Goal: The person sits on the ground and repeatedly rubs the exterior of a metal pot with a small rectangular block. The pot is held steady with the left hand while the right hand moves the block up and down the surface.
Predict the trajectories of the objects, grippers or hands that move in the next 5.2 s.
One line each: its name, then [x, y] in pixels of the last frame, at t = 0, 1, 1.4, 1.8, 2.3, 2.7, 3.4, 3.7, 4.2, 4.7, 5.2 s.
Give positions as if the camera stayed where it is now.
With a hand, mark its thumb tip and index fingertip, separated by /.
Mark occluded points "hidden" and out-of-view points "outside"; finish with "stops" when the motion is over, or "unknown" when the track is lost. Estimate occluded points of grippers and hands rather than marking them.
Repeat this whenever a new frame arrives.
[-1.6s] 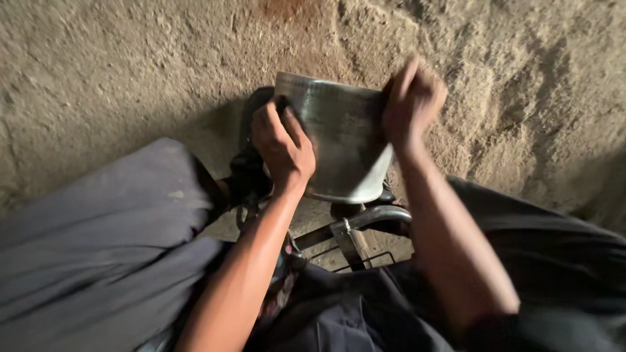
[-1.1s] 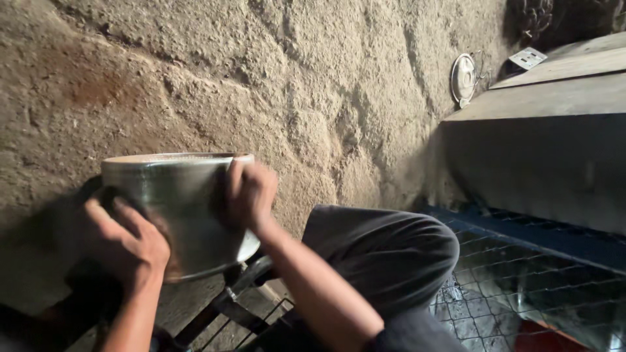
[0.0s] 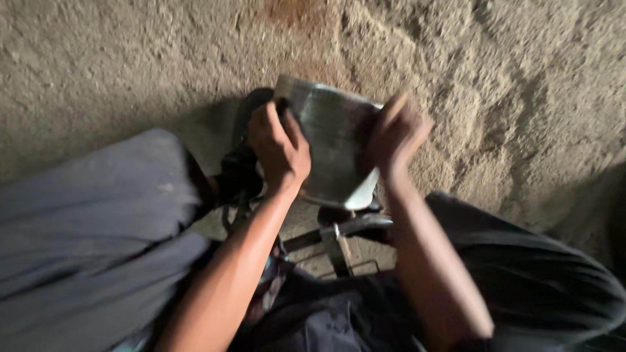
metal pot: [331, 143] [333, 143] [334, 142] [333, 147] [328, 111] [320, 101] [324, 117] [329, 136] [329, 151] stops
small dark rectangular block: [373, 129] [347, 155] [352, 146] [372, 95] [376, 102] [359, 116] [358, 135] [337, 163] [369, 103] [366, 93] [371, 101]
left hand: [289, 115]/[273, 104] [289, 117]/[279, 109] [292, 112]/[278, 101] [289, 111]/[280, 102] [264, 123]/[251, 130] [259, 116]/[248, 117] [291, 134]/[267, 140] [309, 113]/[277, 87] [318, 136]/[290, 104] [315, 139]/[288, 108] [315, 143]/[289, 114]
right hand: [390, 102]/[397, 94] [369, 121]/[369, 146] [366, 112]/[370, 143] [399, 45]/[395, 70] [393, 58]/[389, 82] [378, 82]/[375, 104] [376, 107]/[372, 124] [346, 137]/[351, 156] [392, 72]/[388, 94] [398, 50]/[391, 83] [400, 56]/[396, 84]

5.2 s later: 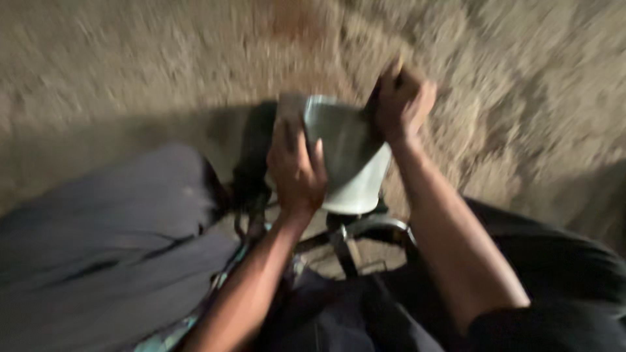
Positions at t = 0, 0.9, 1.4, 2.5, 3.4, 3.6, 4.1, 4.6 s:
small dark rectangular block: [374, 101] [347, 181] [351, 178] [347, 177] [382, 105] [354, 181] [362, 159] [373, 132]
right hand: [399, 56]/[397, 83] [359, 148]/[364, 171] [366, 140]/[369, 162] [356, 144]/[362, 165] [409, 65]/[399, 87] [374, 147]/[373, 165] [379, 130]/[375, 148] [393, 103]/[391, 118]

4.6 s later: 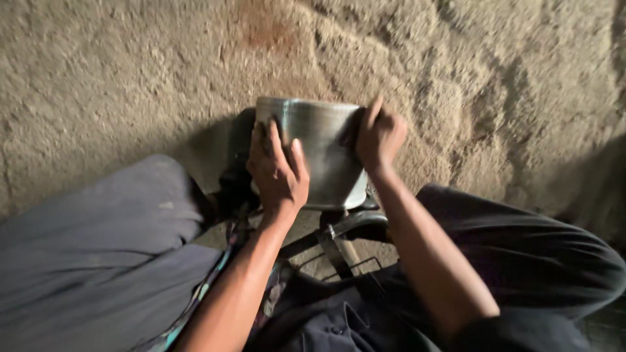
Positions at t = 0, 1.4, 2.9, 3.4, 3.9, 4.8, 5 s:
small dark rectangular block: [357, 129] [367, 137] [326, 152] [355, 125] [371, 117] [379, 124] [376, 110]
right hand: [373, 98]/[374, 114] [385, 100]/[384, 113] [347, 115]/[351, 131] [374, 87]/[368, 117] [392, 77]/[382, 96] [403, 69]/[393, 96] [396, 72]/[383, 93]

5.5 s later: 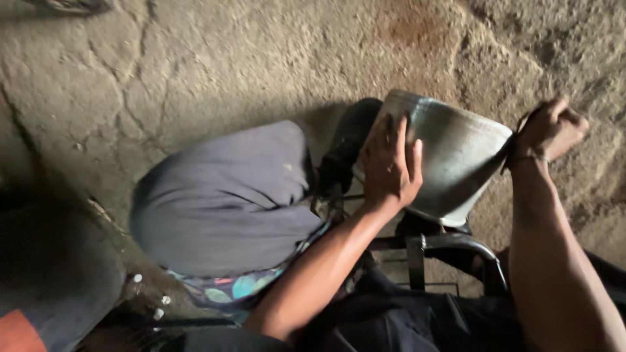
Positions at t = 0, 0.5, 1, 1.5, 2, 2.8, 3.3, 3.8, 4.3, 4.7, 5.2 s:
small dark rectangular block: [518, 132] [522, 139] [521, 126] [517, 132] [485, 131] [521, 137] [515, 125] [496, 128] [485, 129] [455, 135] [483, 131]
right hand: [563, 85]/[543, 100] [580, 82]/[572, 102] [565, 92]/[535, 123] [560, 97]/[534, 126] [516, 105]/[505, 128] [570, 96]/[539, 126] [568, 92]/[537, 125] [549, 97]/[517, 120] [531, 101]/[502, 122] [504, 104]/[491, 124] [533, 94]/[508, 109]

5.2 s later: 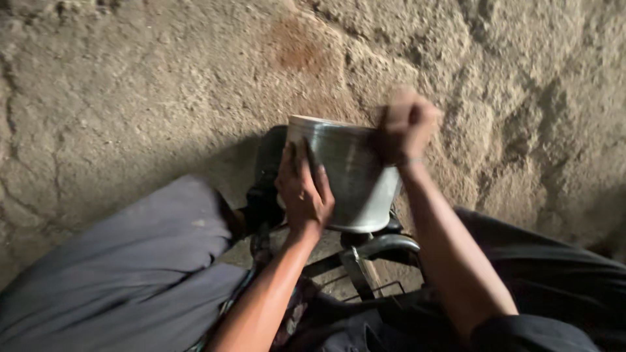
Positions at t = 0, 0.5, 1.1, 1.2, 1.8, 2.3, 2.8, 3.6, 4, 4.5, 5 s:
small dark rectangular block: [379, 132] [406, 125] [393, 132] [335, 140] [337, 146] [403, 142] [393, 133] [346, 176] [345, 185] [353, 156] [361, 136]
left hand: [320, 163]/[297, 139] [324, 165]/[299, 140] [319, 165]/[298, 140] [317, 166]/[298, 142] [319, 164]/[299, 140] [324, 165]/[301, 140] [322, 161]/[300, 136] [320, 166]/[302, 142] [319, 158]/[303, 137] [309, 155]/[299, 137] [310, 154]/[298, 138]
right hand: [407, 93]/[393, 110] [431, 85]/[417, 114] [410, 94]/[400, 107] [356, 121]/[357, 123] [375, 106]/[369, 114] [422, 99]/[410, 131] [421, 96]/[409, 126] [355, 151]/[361, 165] [356, 151]/[359, 169] [365, 124]/[369, 147] [374, 102]/[379, 122]

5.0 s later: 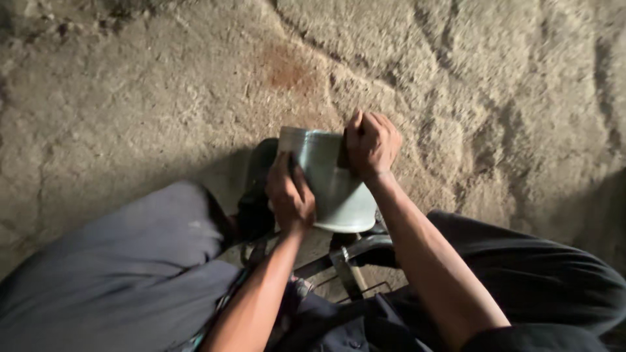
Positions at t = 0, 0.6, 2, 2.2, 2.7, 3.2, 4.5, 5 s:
small dark rectangular block: [344, 150] [337, 152] [337, 171] [343, 136] [339, 136] [344, 139] [346, 163] [357, 147]
right hand: [354, 120]/[360, 138] [346, 123]/[354, 142] [340, 140]/[347, 164] [354, 102]/[360, 123] [349, 97]/[357, 113] [355, 103]/[363, 123] [357, 135]/[360, 150] [372, 114]/[373, 131]

